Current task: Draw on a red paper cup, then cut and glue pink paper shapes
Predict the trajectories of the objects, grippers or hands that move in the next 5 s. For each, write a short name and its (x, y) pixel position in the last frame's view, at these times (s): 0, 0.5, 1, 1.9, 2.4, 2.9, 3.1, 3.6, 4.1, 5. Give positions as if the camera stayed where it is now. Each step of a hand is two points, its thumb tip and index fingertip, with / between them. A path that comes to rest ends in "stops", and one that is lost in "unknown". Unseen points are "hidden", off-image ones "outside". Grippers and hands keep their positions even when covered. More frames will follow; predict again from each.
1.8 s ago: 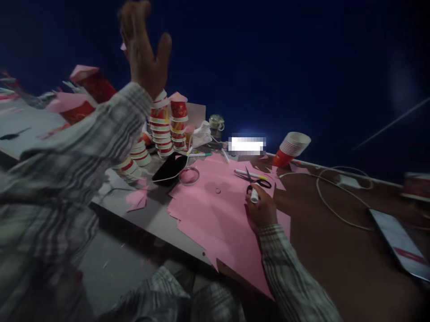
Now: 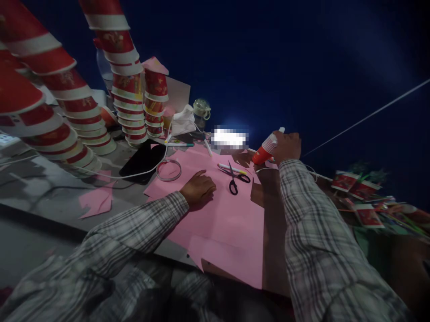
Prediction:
white glue stick: (280, 131) (304, 132) (241, 189) (241, 193) (236, 182) (232, 183) (234, 182) (227, 186) (218, 187) (214, 183)
red paper cup: (277, 141) (278, 135) (215, 185) (204, 182) (195, 165) stops
left hand: (214, 191)/(212, 194) (214, 185)/(216, 176) (221, 197)/(219, 168) (196, 164)/(207, 169) (197, 162)/(192, 152) (202, 173)/(199, 155) (212, 191)/(215, 186) (216, 189)/(217, 186) (221, 189)/(221, 189) (217, 182)/(216, 182)
right hand: (274, 143)/(274, 133) (288, 141)/(295, 126) (236, 185)/(243, 177) (232, 195)/(239, 184) (224, 191)/(226, 183) (220, 194)/(221, 183) (222, 193)/(222, 184) (226, 194)/(237, 176) (222, 196)/(227, 180) (225, 192)/(221, 189)

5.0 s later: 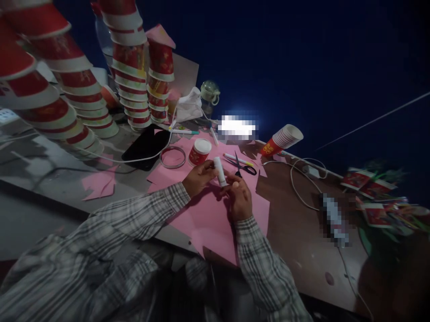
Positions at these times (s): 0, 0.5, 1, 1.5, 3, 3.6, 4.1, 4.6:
white glue stick: (220, 172) (222, 177) (222, 178) (222, 177) (224, 178) (225, 179) (223, 177) (238, 176)
left hand: (223, 171)/(221, 171) (226, 176)/(224, 175) (227, 178)/(224, 175) (227, 181)/(225, 177) (224, 183)/(226, 177) (225, 184)/(227, 178) (208, 173)/(209, 173) (216, 170)/(218, 166)
right hand: (231, 181)/(226, 179) (219, 187)/(224, 187) (219, 187)/(223, 187) (218, 187)/(221, 184) (219, 186)/(217, 183) (218, 184)/(221, 186) (225, 183)/(228, 184) (245, 177)/(246, 171)

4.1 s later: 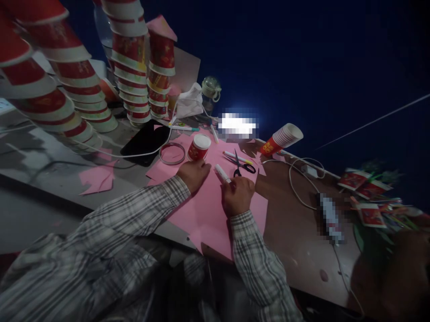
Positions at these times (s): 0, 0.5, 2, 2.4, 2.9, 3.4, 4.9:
white glue stick: (222, 174) (238, 173) (230, 180) (236, 171) (214, 178) stops
red paper cup: (199, 148) (199, 148) (199, 148) (200, 147) (202, 147) (209, 157) (208, 158)
white marker with yellow cap: (239, 159) (239, 159) (239, 159) (239, 159) (239, 159) (239, 161) (215, 170)
left hand: (208, 171)/(209, 171) (215, 167)/(217, 163) (220, 176)/(221, 180) (213, 157)/(199, 132) (206, 158)/(201, 136) (212, 169)/(213, 150) (225, 171)/(221, 178)
right hand: (225, 181)/(228, 182) (245, 175)/(245, 169) (237, 176)/(232, 178) (237, 174)/(240, 170) (240, 175)/(239, 169) (250, 165)/(250, 159) (223, 187)/(221, 184)

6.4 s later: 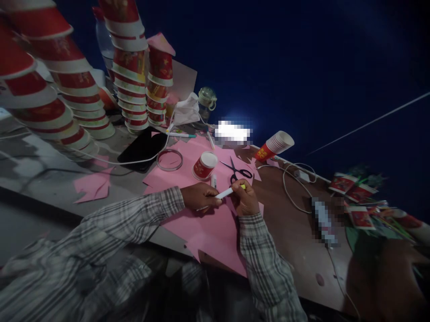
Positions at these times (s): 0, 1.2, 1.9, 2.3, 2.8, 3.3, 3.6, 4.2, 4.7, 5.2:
white marker with yellow cap: (225, 193) (220, 187) (249, 181) (257, 189) (245, 194) (254, 189) (243, 193) (238, 199) stops
left hand: (225, 204)/(214, 208) (227, 196)/(218, 200) (209, 173)/(203, 146) (207, 155)/(204, 161) (206, 155)/(212, 166) stops
right hand: (232, 184)/(236, 187) (237, 182)/(222, 179) (253, 179)/(248, 171) (250, 184)/(248, 180) (241, 192)/(238, 180) (246, 179)/(244, 172) (238, 183)/(229, 176) (224, 186)/(219, 184) stops

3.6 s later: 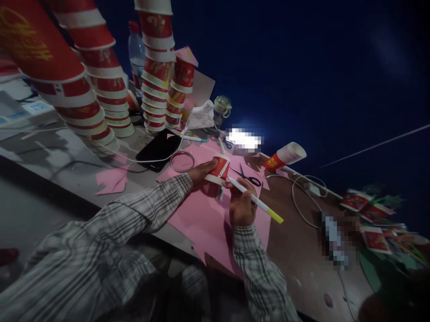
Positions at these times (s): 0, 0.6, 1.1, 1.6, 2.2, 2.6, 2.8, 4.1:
white marker with yellow cap: (255, 199) (248, 205) (248, 206) (247, 206) (247, 206) (250, 206) stops
right hand: (249, 189)/(240, 182) (235, 191)/(230, 189) (234, 191)/(229, 189) (232, 191)/(227, 189) (231, 192)/(227, 189) (234, 192)/(229, 191) stops

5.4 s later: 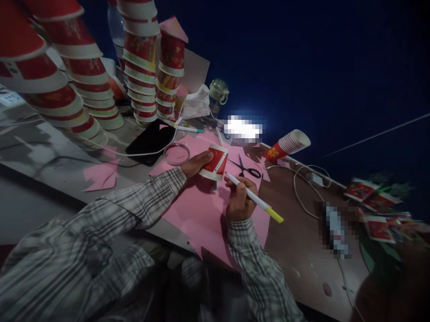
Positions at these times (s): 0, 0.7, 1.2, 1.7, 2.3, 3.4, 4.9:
white marker with yellow cap: (254, 197) (241, 205) (242, 204) (243, 203) (241, 204) (238, 211) (241, 209)
left hand: (214, 152)/(218, 161) (214, 153)/(219, 159) (213, 153)/(219, 158) (213, 154)/(219, 158) (214, 154)/(218, 158) (212, 148)/(218, 151) (213, 150)/(219, 155)
right hand: (241, 183)/(235, 180) (228, 190)/(225, 183) (230, 188)/(226, 183) (230, 186)/(226, 182) (228, 188)/(224, 182) (225, 195)/(221, 188) (226, 194)/(224, 185)

